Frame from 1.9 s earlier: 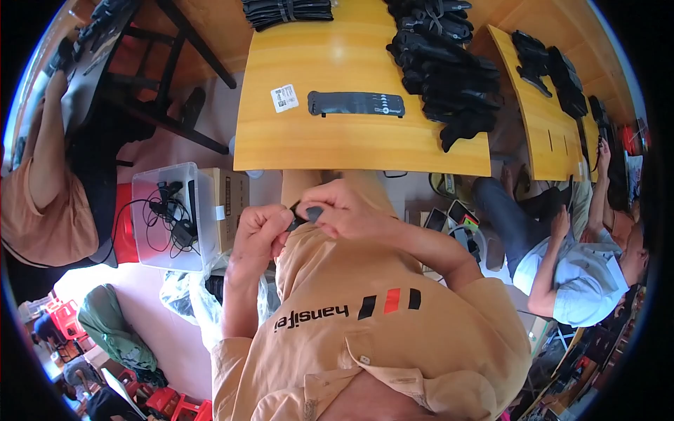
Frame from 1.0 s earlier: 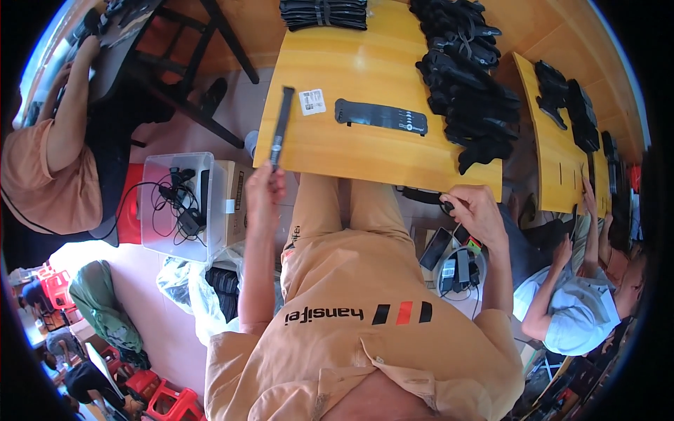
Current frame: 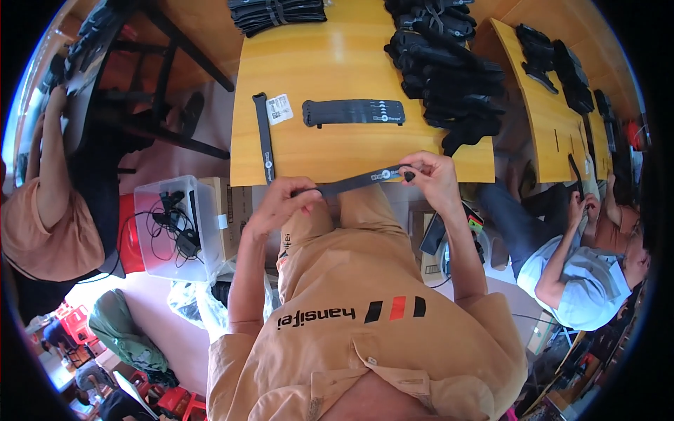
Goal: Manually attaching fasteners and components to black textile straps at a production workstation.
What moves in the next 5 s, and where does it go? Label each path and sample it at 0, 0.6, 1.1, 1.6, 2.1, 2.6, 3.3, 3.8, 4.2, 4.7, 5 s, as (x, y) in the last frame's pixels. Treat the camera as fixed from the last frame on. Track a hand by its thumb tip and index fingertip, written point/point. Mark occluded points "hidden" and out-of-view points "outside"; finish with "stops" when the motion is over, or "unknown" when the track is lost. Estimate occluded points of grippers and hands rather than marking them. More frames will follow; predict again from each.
black strap with white logo: (360, 181) (353, 129) (353, 126) stops
left hand: (321, 198)/(320, 204) (307, 129)/(307, 131) (308, 127)/(304, 129) (310, 124)/(305, 127) (309, 125)/(304, 127) (308, 125)/(302, 128) (309, 125)/(301, 128) (309, 124)/(302, 127) (309, 125)/(301, 126) (309, 123)/(298, 120) (298, 122)/(287, 110)
right hand: (402, 170)/(399, 162) (402, 130)/(401, 127) (405, 129)/(404, 120) (407, 130)/(408, 122) (405, 129)/(409, 122) (406, 128)/(409, 123) (405, 127)/(408, 124) (405, 127)/(408, 123) (406, 127)/(409, 124) (405, 124)/(406, 123) (414, 127)/(414, 120)

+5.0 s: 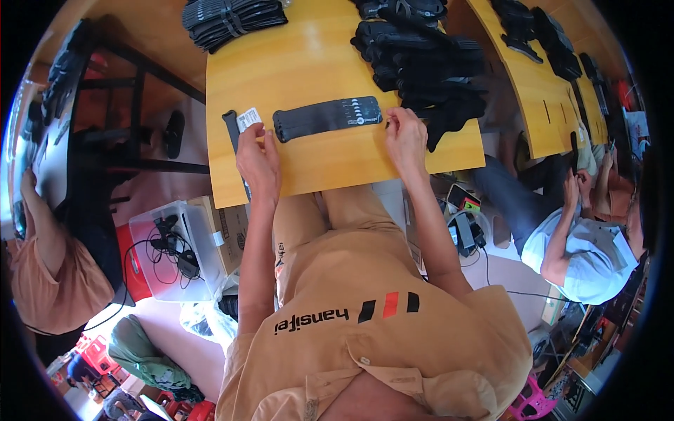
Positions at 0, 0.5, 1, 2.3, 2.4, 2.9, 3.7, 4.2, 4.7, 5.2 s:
thin stack of black hook-and-loop straps: (235, 143) (235, 143) (235, 143) (235, 143) (235, 143) (235, 143) (235, 143) (249, 175) (251, 169) (254, 165)
left hand: (271, 135)/(258, 123) (351, 150)/(330, 108) (330, 140)/(293, 108) (331, 217)/(331, 197) (329, 219)/(331, 199) (320, 221)/(322, 197) (237, 233)/(239, 225) (257, 203)/(274, 194) (283, 197)/(292, 187) (295, 202)/(296, 186)
right hand: (393, 121)/(393, 113) (345, 137)/(344, 104) (345, 136)/(344, 102) (323, 210)/(303, 174) (323, 210)/(303, 176) (319, 209)/(300, 179) (268, 203)/(252, 185) (280, 205)/(267, 198) (309, 214)/(304, 203) (315, 211)/(308, 208)

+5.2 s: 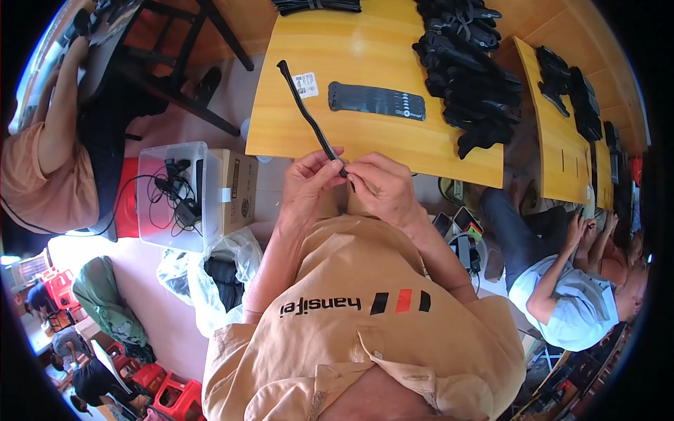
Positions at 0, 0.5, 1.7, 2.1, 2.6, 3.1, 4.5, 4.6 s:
thin stack of black hook-and-loop straps: (307, 117) (304, 119) (292, 132) (283, 130) (274, 139) (301, 150) (319, 155) (319, 155)
left hand: (337, 162)/(340, 149) (339, 160)/(338, 147) (329, 166)/(328, 181) (322, 167)/(320, 183) (311, 167)/(311, 183) (309, 184)/(304, 201) (318, 180)/(313, 200) (319, 180)/(314, 201)
right hand: (355, 174)/(351, 168) (355, 174)/(352, 167) (339, 167)/(335, 164) (332, 167)/(330, 163) (324, 166)/(321, 164) (323, 191)/(324, 190) (331, 174)/(337, 187) (332, 173)/(339, 186)

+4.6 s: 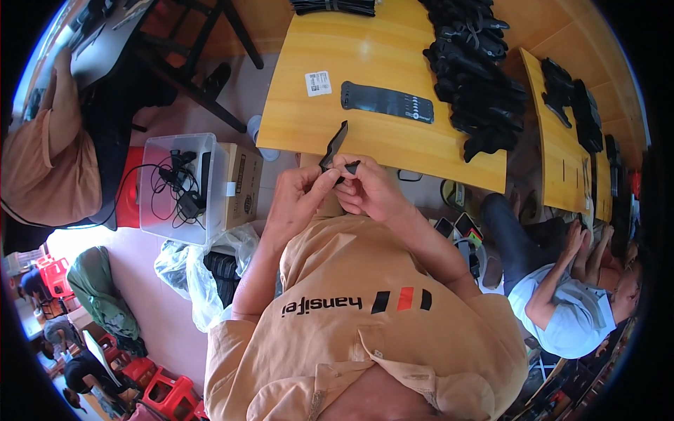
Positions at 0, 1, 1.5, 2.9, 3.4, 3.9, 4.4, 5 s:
thin stack of black hook-and-loop straps: (334, 148) (263, 193) (193, 198) (292, 104) stops
black strap with white logo: hidden (381, 180) (426, 176) (398, 165) (387, 130) (385, 120) stops
left hand: (331, 174)/(325, 194) (211, 192)/(196, 206) (149, 201)/(142, 219) (384, 178)/(385, 181) (344, 125)/(342, 129) (345, 112)/(339, 114) stops
right hand: (345, 167)/(351, 180) (430, 171)/(426, 174) (468, 174)/(466, 182) (429, 163)/(425, 147) (430, 143)/(429, 137) (431, 132)/(430, 124) (433, 135)/(436, 125) (432, 131)/(436, 126)

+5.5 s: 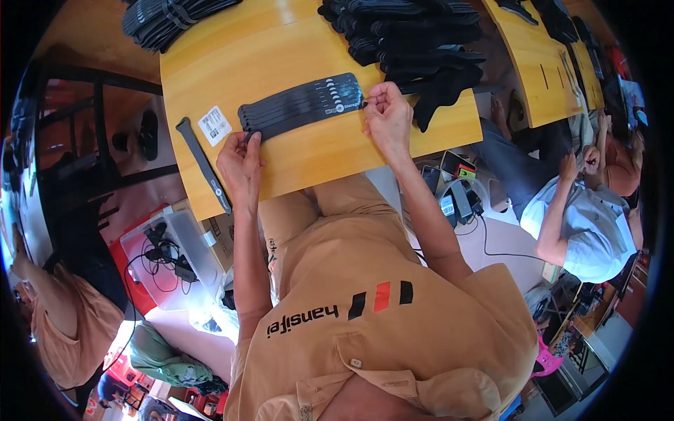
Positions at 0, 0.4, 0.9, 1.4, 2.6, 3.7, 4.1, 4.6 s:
thin stack of black hook-and-loop straps: (202, 163) (202, 163) (202, 163) (202, 163) (202, 163) (202, 163) (202, 163) (231, 183)
right hand: (369, 104)/(370, 95) (369, 103)/(371, 98) (369, 103)/(370, 98) (370, 102)/(371, 98) (331, 115)/(329, 85) (317, 125)/(313, 87) (245, 202)/(222, 193) (274, 214)/(262, 207)

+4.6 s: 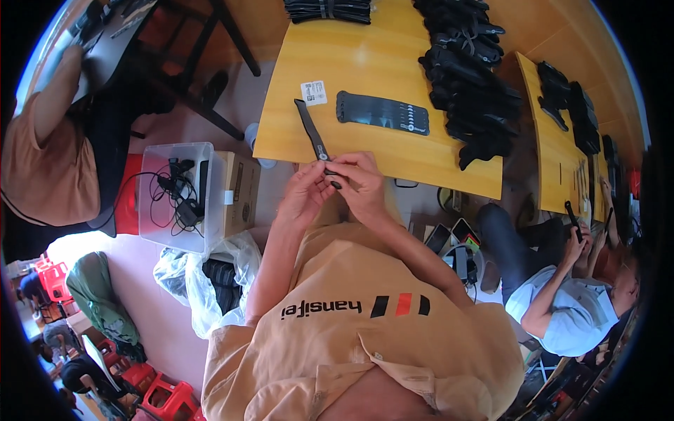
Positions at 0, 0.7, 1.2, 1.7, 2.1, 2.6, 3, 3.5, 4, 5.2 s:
thin stack of black hook-and-loop straps: (313, 135) (309, 123) (307, 120) (304, 121) (298, 136) (298, 139) (300, 137) (307, 137) (314, 136) (300, 151)
left hand: (313, 161)/(324, 160) (335, 165)/(331, 159) (337, 163)/(333, 158) (329, 158)/(327, 157) (328, 172)/(328, 173) (323, 175)/(326, 177) (321, 177)/(324, 179) (320, 179)/(324, 182) (317, 181)/(318, 187) (297, 172)/(299, 192)
right hand: (333, 176)/(331, 163) (352, 179)/(349, 173) (353, 177)/(351, 172) (347, 171)/(346, 166) (339, 170)/(339, 167) (333, 175)/(333, 172) (333, 180)/(331, 174) (331, 182)/(330, 178) (327, 190)/(328, 183) (312, 172)/(307, 175)

